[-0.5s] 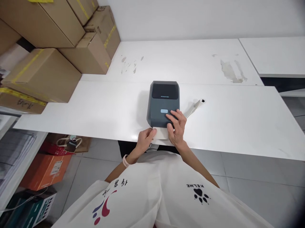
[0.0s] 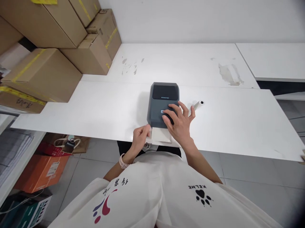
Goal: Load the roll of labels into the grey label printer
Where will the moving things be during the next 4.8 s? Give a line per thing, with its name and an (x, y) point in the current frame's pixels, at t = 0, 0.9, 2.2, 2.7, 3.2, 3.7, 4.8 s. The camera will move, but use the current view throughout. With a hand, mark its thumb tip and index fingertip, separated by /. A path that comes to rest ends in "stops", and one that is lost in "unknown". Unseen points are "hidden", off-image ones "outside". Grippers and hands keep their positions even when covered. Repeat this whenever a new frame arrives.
grey label printer: (163, 104) (166, 92) (164, 88) stops
large wide label roll: (161, 136) (163, 103) (200, 88) (188, 93) stops
small narrow label roll: (199, 104) (199, 104) (199, 104) (199, 104) (171, 99) (161, 107) (161, 107)
left hand: (149, 125)/(149, 136) (152, 103)/(146, 89) (152, 106)/(151, 94) (152, 106)/(152, 94) (152, 106)/(151, 94) (154, 105)/(152, 94) (158, 104)/(152, 93)
right hand: (165, 116)/(163, 113) (182, 83)/(205, 55) (195, 91)/(201, 71) (207, 101)/(212, 87) (177, 104)/(171, 93) (160, 113)/(156, 108) (160, 136)/(154, 122)

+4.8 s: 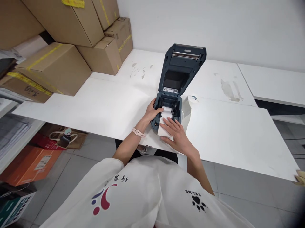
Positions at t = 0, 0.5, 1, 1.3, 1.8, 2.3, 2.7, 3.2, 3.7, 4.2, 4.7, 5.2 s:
grey label printer: (172, 93) (171, 95) (169, 111) (169, 111) (169, 110) (168, 110) (171, 109) (173, 94) (172, 93) (169, 93) stops
large wide label roll: (193, 102) (193, 102) (193, 102) (193, 102) (193, 102) (193, 102) (193, 102) (193, 102) (193, 102) (193, 102) (193, 102) (191, 94)
small narrow label roll: (167, 112) (167, 113) (165, 136) (165, 136) (167, 136) (166, 135) (166, 135) (166, 135) (167, 112) (210, 119) (199, 121) (199, 121)
left hand: (163, 109)/(158, 98) (161, 125)/(149, 113) (157, 116)/(151, 111) (158, 117)/(156, 113) (166, 135)/(160, 144) (153, 126)/(153, 139) (142, 116)/(148, 126) (161, 109)/(158, 97) (156, 110)/(158, 97) (155, 110)/(155, 97) stops

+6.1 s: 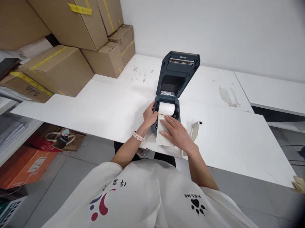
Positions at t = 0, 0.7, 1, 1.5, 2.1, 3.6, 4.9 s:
grey label printer: (169, 95) (170, 96) (170, 96) (170, 100) (169, 113) (169, 114) (170, 93)
large wide label roll: (166, 110) (167, 110) (167, 110) (167, 111) (165, 140) (165, 140) (166, 110)
left hand: (155, 113)/(157, 100) (156, 112)/(156, 100) (163, 121)/(152, 109) (159, 126)/(151, 115) (163, 120)/(158, 112) (153, 125)/(153, 116) (156, 112)/(158, 101)
right hand: (162, 131)/(161, 120) (159, 132)/(161, 121) (169, 128)/(166, 116) (211, 69)/(188, 65) (175, 122)/(180, 114) (183, 125)/(183, 116) (164, 116)/(160, 99)

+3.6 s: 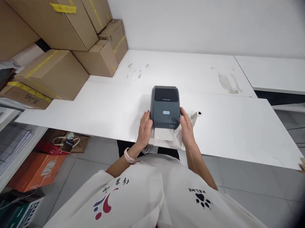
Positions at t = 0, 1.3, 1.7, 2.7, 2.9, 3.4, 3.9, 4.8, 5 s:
grey label printer: (165, 108) (166, 87) (166, 90) (166, 88) (165, 88) (166, 89) (165, 89) (167, 105) (165, 107)
large wide label roll: (164, 134) (163, 104) (199, 89) (195, 95) stops
small narrow label roll: (197, 115) (197, 115) (197, 115) (163, 103) (162, 107) (163, 110) (163, 110) (165, 132) (165, 132)
left hand: (150, 120)/(150, 111) (153, 108)/(155, 96) (153, 108)/(153, 96) (154, 108)/(152, 96) (155, 108)/(153, 96) (159, 106)/(152, 95) (160, 105)/(153, 95) (145, 112)/(146, 106) (158, 112)/(149, 103)
right hand: (180, 117)/(181, 108) (162, 110)/(156, 94) (194, 93)/(198, 76) (164, 103)/(158, 98) (161, 107)/(157, 101) (158, 134)/(155, 121) (159, 135)/(156, 121) (189, 94)/(174, 93) (173, 117)/(167, 109)

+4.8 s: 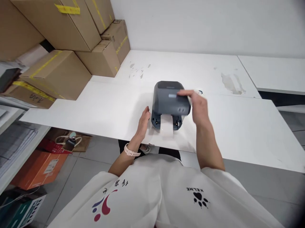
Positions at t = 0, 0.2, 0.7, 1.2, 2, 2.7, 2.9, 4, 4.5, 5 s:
grey label printer: (170, 104) (168, 107) (167, 108) (167, 107) (168, 91) stops
large wide label roll: (199, 92) (199, 92) (199, 92) (199, 92) (199, 92) (199, 92) (199, 92) (173, 97) (164, 104) (167, 104)
small narrow label roll: (166, 124) (166, 124) (166, 124) (168, 133) (166, 110) (168, 109) (207, 112) (201, 114) stops
left hand: (148, 112)/(148, 106) (161, 112)/(151, 102) (156, 121)/(153, 120) (167, 131)/(162, 141) (160, 107)/(155, 99) (155, 108)/(155, 95) (155, 108)/(156, 96) unknown
right hand: (192, 94)/(177, 93) (176, 117)/(170, 109) (177, 117)/(172, 108) (170, 117)/(168, 114) (186, 54)/(202, 20) (170, 111)/(162, 105) (204, 116)/(200, 109) (176, 105)/(166, 88) (161, 110)/(158, 95) (158, 127)/(159, 114)

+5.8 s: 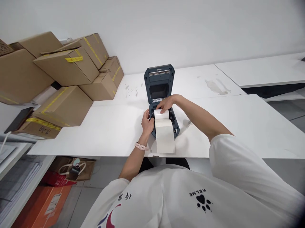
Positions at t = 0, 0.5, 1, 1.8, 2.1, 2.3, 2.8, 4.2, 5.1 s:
grey label printer: (160, 101) (161, 102) (161, 103) (161, 103) (161, 103) (162, 103) (164, 118) (163, 118) (161, 102)
large wide label roll: (162, 115) (161, 115) (161, 114) (162, 114) (162, 115) (163, 115) (168, 142) stops
left hand: (153, 119)/(149, 109) (153, 119)/(149, 109) (154, 118)/(150, 110) (164, 130)/(164, 123) (165, 134)/(167, 128) (157, 135)/(160, 132) (156, 125)/(152, 118) (149, 131)/(150, 129) (153, 119)/(148, 111)
right hand: (161, 114)/(157, 111) (162, 118)/(156, 109) (163, 135)/(158, 128) (168, 132)/(164, 130) (181, 66)/(173, 64) (185, 69)/(168, 72) (172, 122)/(179, 110) (166, 121)/(174, 105) (164, 86)/(171, 72)

